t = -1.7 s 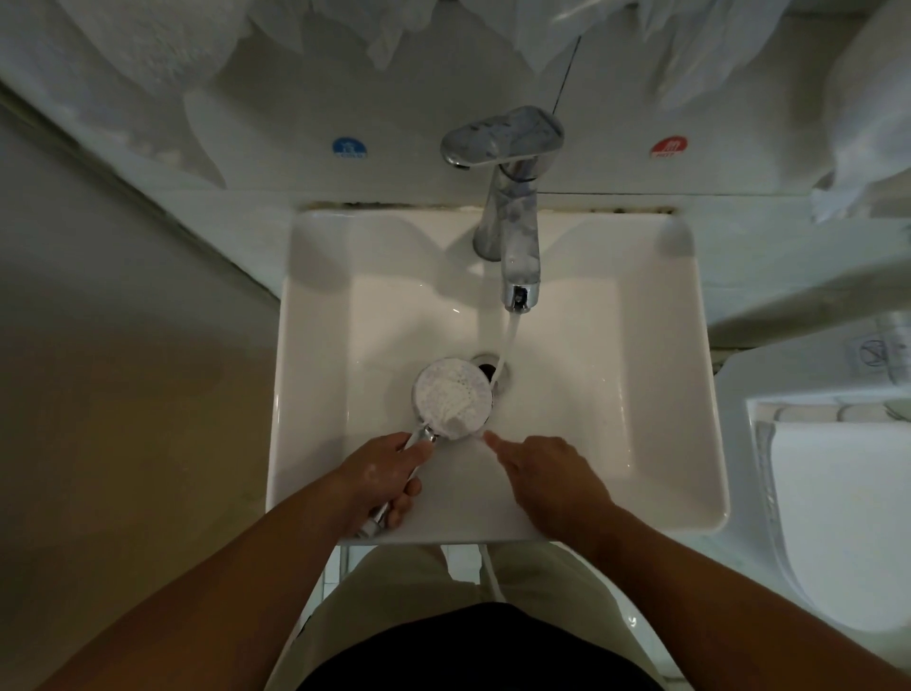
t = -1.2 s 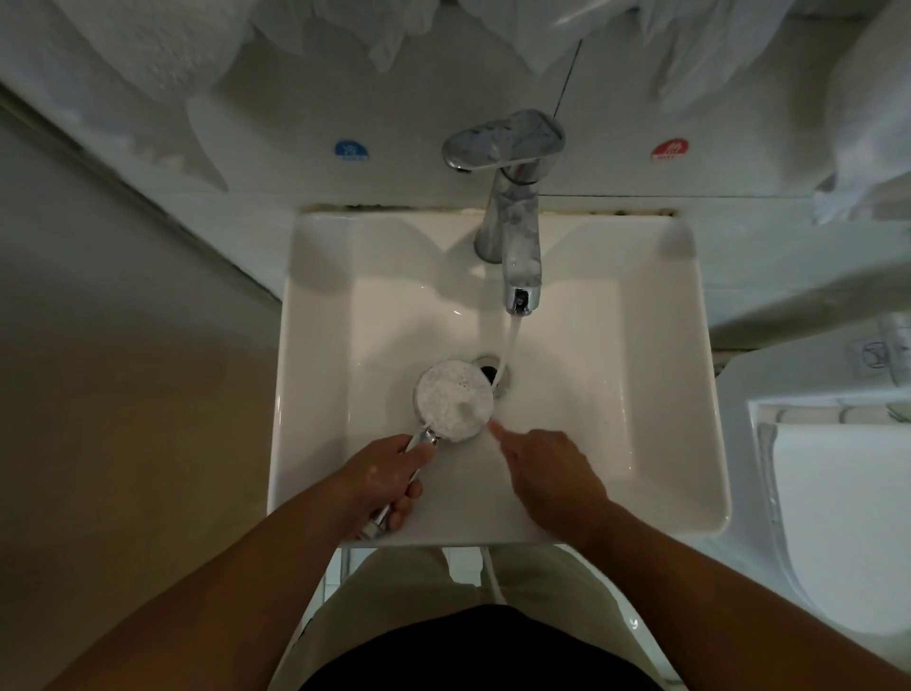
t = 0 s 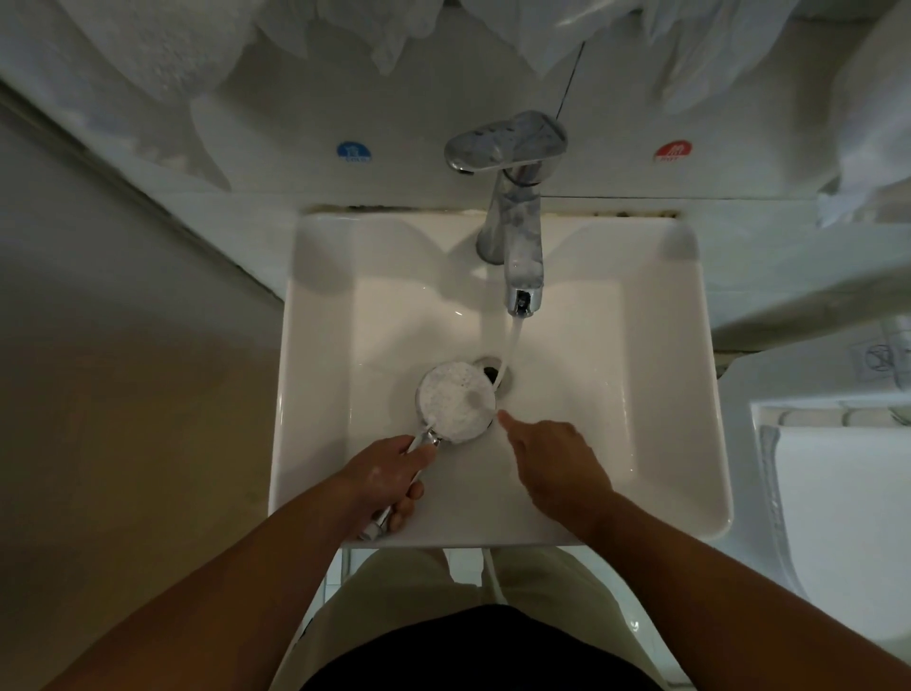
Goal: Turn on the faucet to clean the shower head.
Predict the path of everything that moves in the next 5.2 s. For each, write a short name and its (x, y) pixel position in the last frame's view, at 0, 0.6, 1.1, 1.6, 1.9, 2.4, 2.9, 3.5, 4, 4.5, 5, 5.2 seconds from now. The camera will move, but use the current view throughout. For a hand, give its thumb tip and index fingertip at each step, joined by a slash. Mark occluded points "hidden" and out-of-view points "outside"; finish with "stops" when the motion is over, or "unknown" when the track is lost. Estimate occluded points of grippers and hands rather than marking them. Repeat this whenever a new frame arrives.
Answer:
chrome shower head with round white face: (447, 415) (446, 414) (448, 415) (447, 414) (448, 414) (446, 415) (445, 416) (444, 415) (448, 416) (457, 412) (476, 394) (475, 394)
translucent white toothbrush: (500, 413) (490, 423) (506, 404) (483, 420) (487, 408) (466, 422) (465, 408) (450, 410) (480, 390) (522, 408) (529, 389) (510, 399)
left hand: (434, 443)/(431, 466) (433, 443)/(432, 465) (434, 442)/(434, 464) (433, 443)/(434, 465) (432, 444)/(433, 463) (433, 445)/(434, 464) (434, 445)/(435, 464) (433, 443)/(437, 460) (435, 445)/(438, 461) (442, 438)/(443, 457) (458, 426)/(456, 444) (463, 414)/(455, 449)
right hand: (518, 430)/(502, 398) (510, 446)/(495, 407) (526, 423)/(510, 390) (510, 441)/(487, 401) (512, 429)/(490, 391) (489, 442)/(468, 405) (489, 432)/(472, 394) (473, 433)/(451, 395) (499, 412)/(485, 376) (542, 423)/(528, 394) (554, 406)/(535, 378) (530, 419)/(514, 385)

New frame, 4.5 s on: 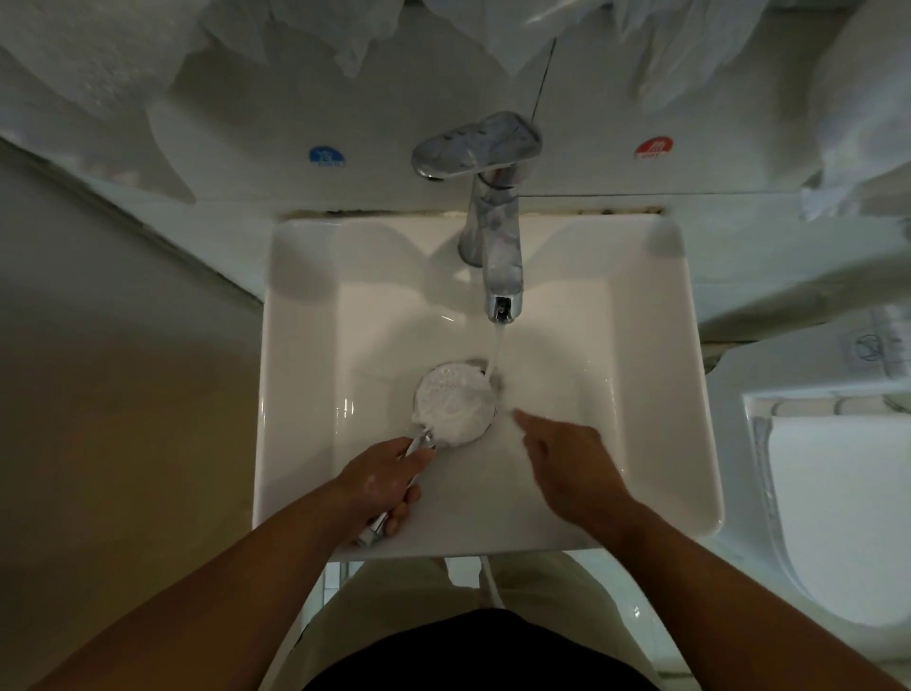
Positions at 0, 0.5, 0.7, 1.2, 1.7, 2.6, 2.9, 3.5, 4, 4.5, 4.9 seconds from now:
chrome shower head with round white face: (444, 417) (463, 399) (463, 398) (465, 403) (464, 406) (462, 402) stops
translucent white toothbrush: (510, 412) (516, 392) (498, 403) (508, 383) (511, 377) (465, 400) (489, 377) (473, 383) (473, 402) (487, 403) (487, 419)
left hand: (430, 445)/(432, 464) (446, 431)/(445, 450) (451, 420)/(444, 455) (450, 424)/(439, 461) (452, 424)/(442, 459) (452, 426)/(449, 446) stops
right hand: (530, 427)/(516, 397) (542, 409)/(523, 380) (518, 423)/(501, 388) (532, 412)/(511, 373) (539, 400)/(516, 365) (498, 421)/(469, 385) (516, 395)/(487, 361) (510, 398)/(475, 367) (503, 411)/(479, 387) (514, 410)/(496, 388) (515, 425)/(495, 398)

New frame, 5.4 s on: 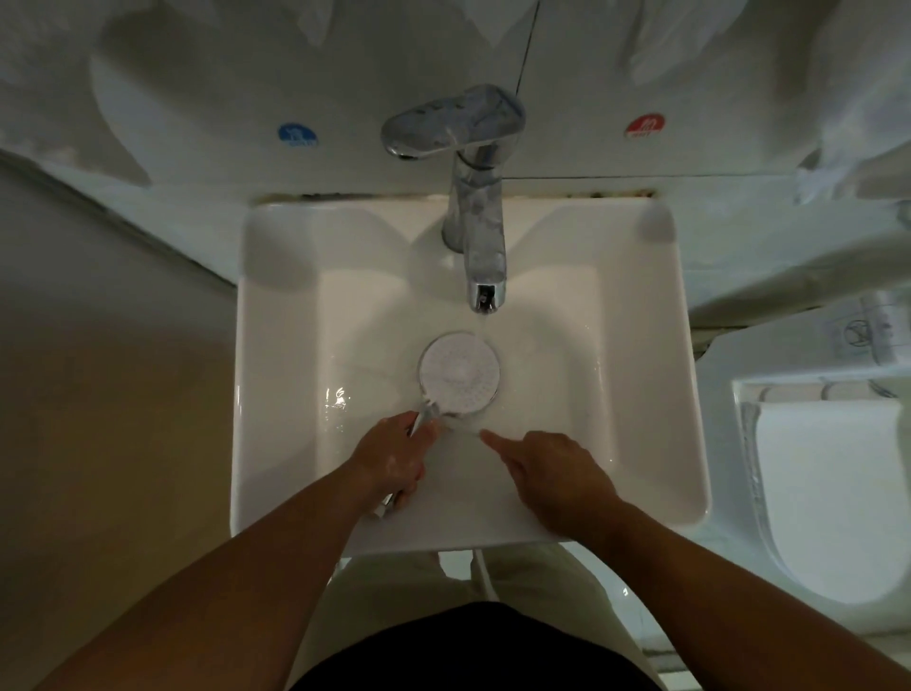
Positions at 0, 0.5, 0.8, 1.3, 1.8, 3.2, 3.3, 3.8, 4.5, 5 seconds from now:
translucent white toothbrush: (478, 433) (494, 406) (476, 422) (488, 423) (510, 391) (482, 353) (446, 393) (445, 394) (465, 404) (461, 391)
right hand: (503, 442)/(481, 412) (516, 424)/(500, 393) (502, 432)/(482, 402) (515, 432)/(493, 403) (534, 404)/(519, 378) (503, 381)/(484, 346) (477, 408)/(450, 377) (475, 410)/(447, 378) (489, 413)/(470, 386) (481, 408)/(463, 378)

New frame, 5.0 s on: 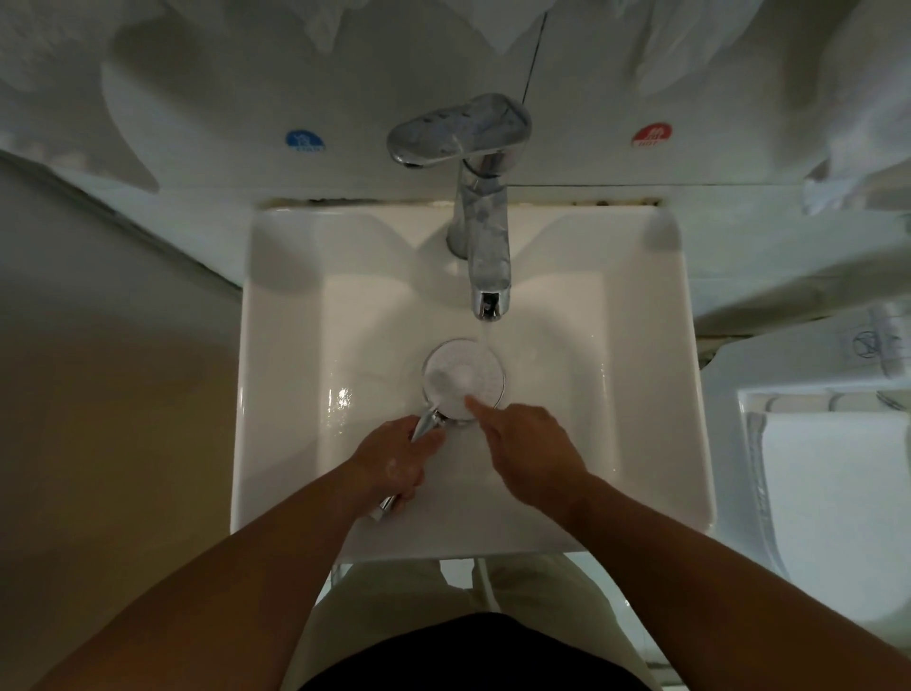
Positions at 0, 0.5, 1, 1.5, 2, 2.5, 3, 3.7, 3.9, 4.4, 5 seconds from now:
chrome shower head with round white face: (451, 393) (452, 394) (451, 392) (453, 394) (453, 393) (467, 368) (480, 375) (453, 363) (454, 364) (449, 376) (446, 376)
translucent white toothbrush: (464, 398) (465, 394) (487, 423) (500, 423) (478, 405) (483, 361) (492, 370) (509, 394) (522, 376) (502, 377) (460, 372)
left hand: (441, 427)/(435, 444) (441, 425)/(436, 442) (442, 425)/(438, 440) (444, 426)/(439, 442) (442, 429)/(435, 446) (439, 387)/(424, 393) (458, 394)/(440, 404) (451, 398)/(452, 418) (450, 404)/(448, 424) (438, 408)/(436, 426) (436, 409)/(431, 423)
right hand: (483, 415)/(466, 384) (486, 413)/(465, 381) (516, 433)/(497, 404) (526, 437)/(507, 406) (503, 420)/(487, 389) (507, 380)/(479, 346) (525, 392)/(494, 355) (532, 415)/(514, 382) (543, 400)/(527, 367) (520, 398)/(504, 370) (490, 388)/(466, 359)

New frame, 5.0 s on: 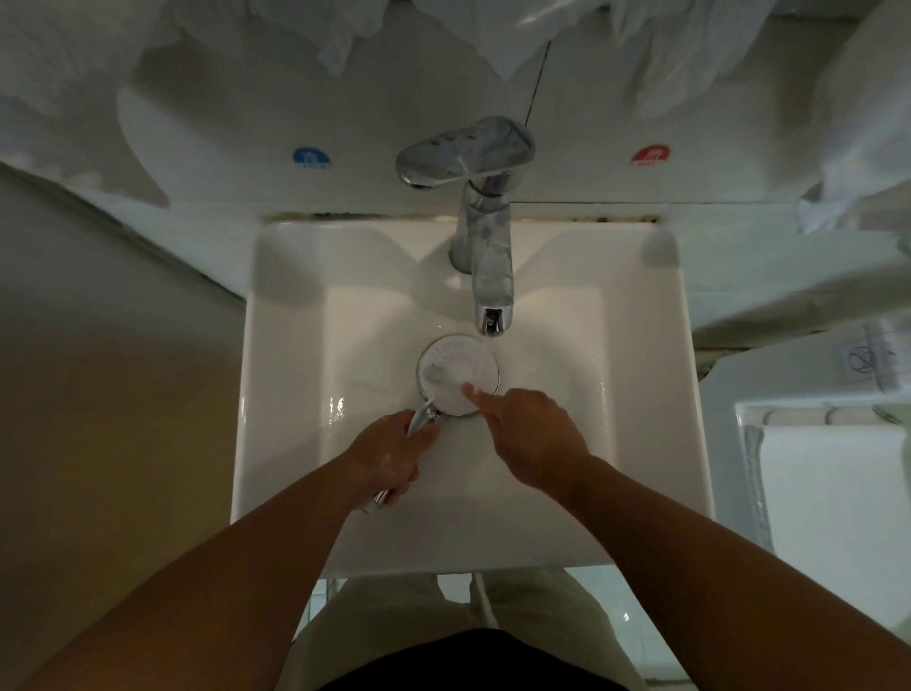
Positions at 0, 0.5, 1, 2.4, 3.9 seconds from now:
translucent white toothbrush: (461, 385) (445, 399) (465, 395) (513, 442) (515, 384)
left hand: (437, 422)/(432, 436) (436, 424)/(430, 436) (437, 428)/(428, 442) (442, 441)/(438, 457) (443, 440)/(437, 458)
right hand: (491, 401)/(467, 372) (477, 412)/(448, 383) (491, 409)/(473, 377) (535, 450)/(510, 422) (527, 402)/(514, 376)

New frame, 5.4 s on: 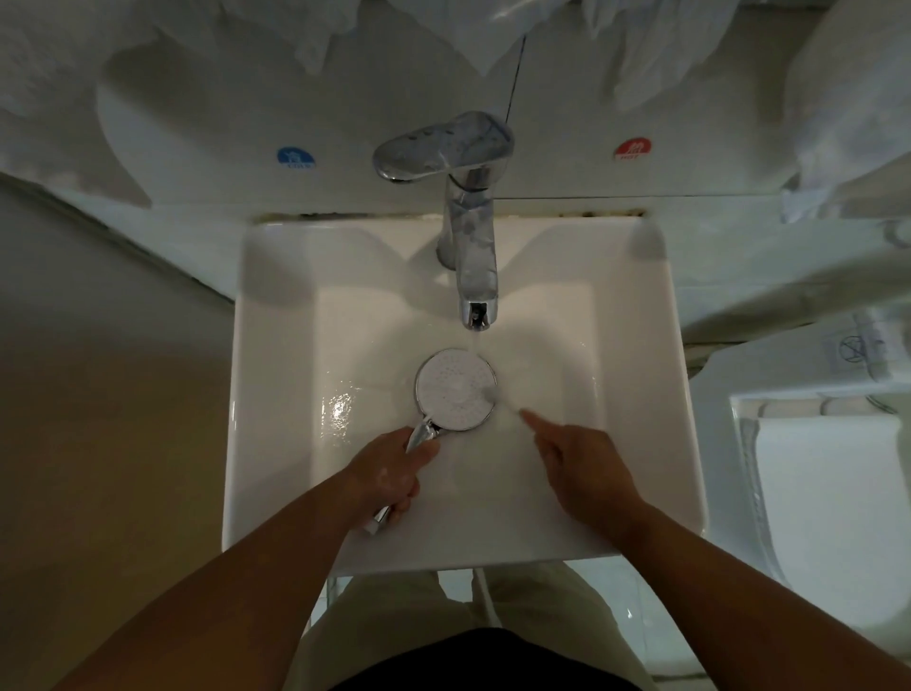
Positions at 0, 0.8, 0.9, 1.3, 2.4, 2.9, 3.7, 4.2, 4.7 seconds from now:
chrome shower head with round white face: (444, 403) (446, 394) (453, 391) (460, 391) (457, 388) (435, 364) (415, 394) (436, 402) (424, 412)
translucent white toothbrush: (517, 410) (547, 445) (547, 445) (547, 445) (547, 445) (547, 445) (547, 445) hidden hidden
left hand: (435, 439)/(433, 454) (443, 425)/(434, 438) (441, 427)/(430, 439) (440, 423)/(431, 430) (453, 353)/(449, 337) (412, 340)/(411, 321) (380, 385)/(374, 370) (419, 400)/(398, 386) (423, 415)/(399, 401)
right hand: (538, 430)/(522, 397) (431, 333)/(459, 334) (461, 326)/(483, 334) (468, 305)/(482, 336) (440, 332)/(478, 354) (434, 332)/(478, 357) (459, 338)/(461, 349) (448, 334)/(440, 361) (519, 264)/(496, 312)

